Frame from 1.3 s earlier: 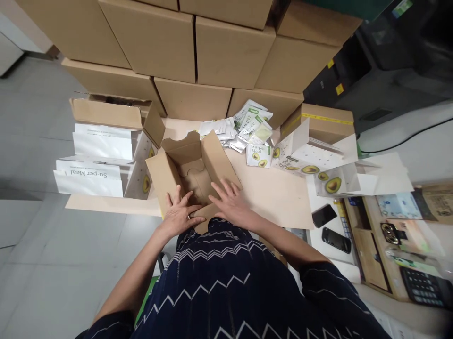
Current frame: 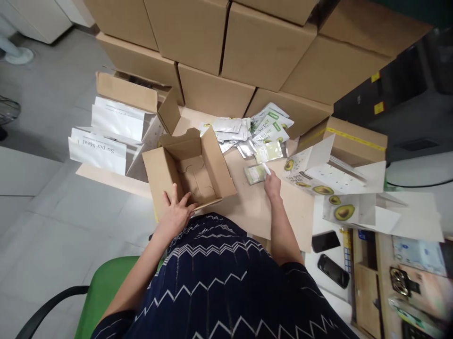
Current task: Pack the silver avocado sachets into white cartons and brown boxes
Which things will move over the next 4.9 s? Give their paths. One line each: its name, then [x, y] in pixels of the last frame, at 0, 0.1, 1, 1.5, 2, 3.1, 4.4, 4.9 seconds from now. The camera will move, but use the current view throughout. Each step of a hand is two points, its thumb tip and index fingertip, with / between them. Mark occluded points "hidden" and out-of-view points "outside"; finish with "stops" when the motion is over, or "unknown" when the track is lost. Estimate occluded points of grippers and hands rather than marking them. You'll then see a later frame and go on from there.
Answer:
open brown cardboard box: [191, 176] [191, 177] [197, 176] [198, 176] stops
silver avocado sachet: [267, 169] [274, 171] [196, 201] [199, 202] [204, 208] [213, 205] [214, 208] [214, 209]
silver avocado sachet: [255, 174] [255, 174] [255, 174] [255, 174] [255, 174] hidden [204, 200] [203, 202]
left hand: [193, 213]/[198, 206] [193, 213]/[197, 207] [199, 216]/[195, 212] [198, 213]/[198, 199] [199, 210]/[198, 206] [195, 211]/[209, 205] [201, 214]/[205, 212] [197, 213]/[202, 211]
right hand: [267, 178]/[266, 171] [273, 176]/[272, 171] [202, 204]/[202, 202] [204, 201]/[202, 201] [201, 204]/[204, 208] unknown

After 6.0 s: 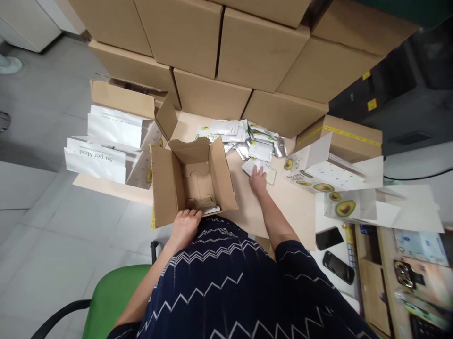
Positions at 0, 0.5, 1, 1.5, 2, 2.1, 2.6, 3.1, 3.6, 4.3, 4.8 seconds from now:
open brown cardboard box: [194, 181] [195, 180] [192, 190] [199, 179] stops
silver avocado sachet: [255, 167] [239, 166] [201, 166] [198, 190] [196, 202] [196, 203] [207, 202] stops
silver avocado sachet: [270, 176] [270, 176] [270, 176] [270, 176] [270, 176] [270, 176] [270, 176] [270, 176] [270, 176] [249, 164] [197, 192]
left hand: [193, 220]/[198, 220] [195, 219]/[200, 219] [198, 218]/[202, 218] [199, 219]/[202, 220] [201, 218]/[205, 211] [201, 218]/[205, 210] [204, 215]/[203, 212] stops

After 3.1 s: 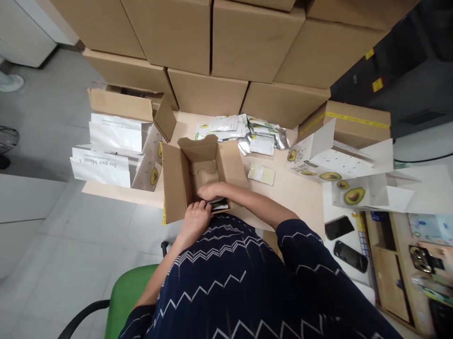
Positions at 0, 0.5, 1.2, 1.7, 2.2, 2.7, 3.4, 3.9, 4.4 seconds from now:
silver avocado sachet: [261, 174] [261, 174] [257, 158] [204, 185] [210, 200] [213, 199] [208, 197] stops
silver avocado sachet: hidden hidden hidden hidden hidden hidden [242, 143] [252, 158] hidden
right hand: [203, 200]/[201, 202] [252, 159]/[267, 158] [259, 159]/[254, 157] [211, 186]/[205, 190] [208, 199]/[205, 202] [208, 198]/[209, 200] [241, 135]/[239, 136] [257, 152]/[256, 155] unknown

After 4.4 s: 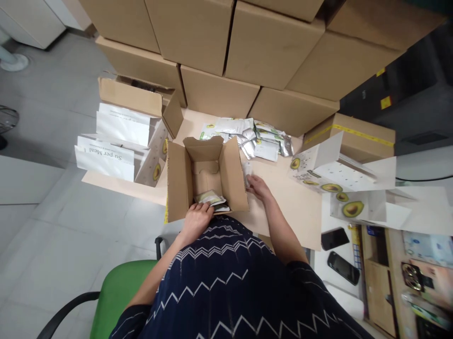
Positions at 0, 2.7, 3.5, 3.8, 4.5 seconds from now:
silver avocado sachet: hidden [238, 125] [242, 126] [246, 135] [255, 164]
left hand: [212, 213]/[212, 211] [209, 200]/[212, 200] [207, 204]/[212, 203] stops

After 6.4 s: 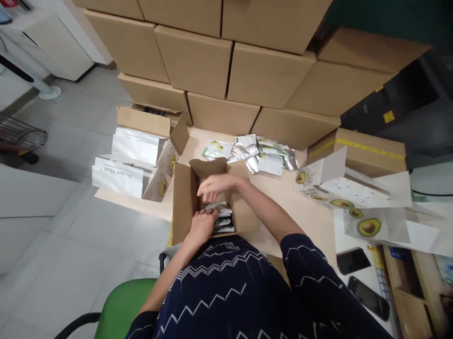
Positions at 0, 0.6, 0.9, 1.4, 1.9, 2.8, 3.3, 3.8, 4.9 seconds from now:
silver avocado sachet: [217, 149] [215, 150] [216, 151] [216, 153] [218, 156] [208, 201] [217, 206] [221, 204] [218, 202]
right hand: [202, 190]/[204, 195] [226, 161]/[219, 150] [226, 161]/[223, 159] [228, 162]/[224, 154] [228, 151]/[226, 156] [202, 195]/[206, 199] unknown

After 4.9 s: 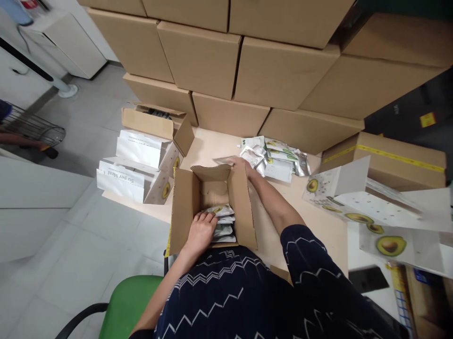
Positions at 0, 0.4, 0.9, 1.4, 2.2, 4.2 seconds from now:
silver avocado sachet: hidden [288, 135] [210, 200] [212, 205] [221, 209] [222, 208]

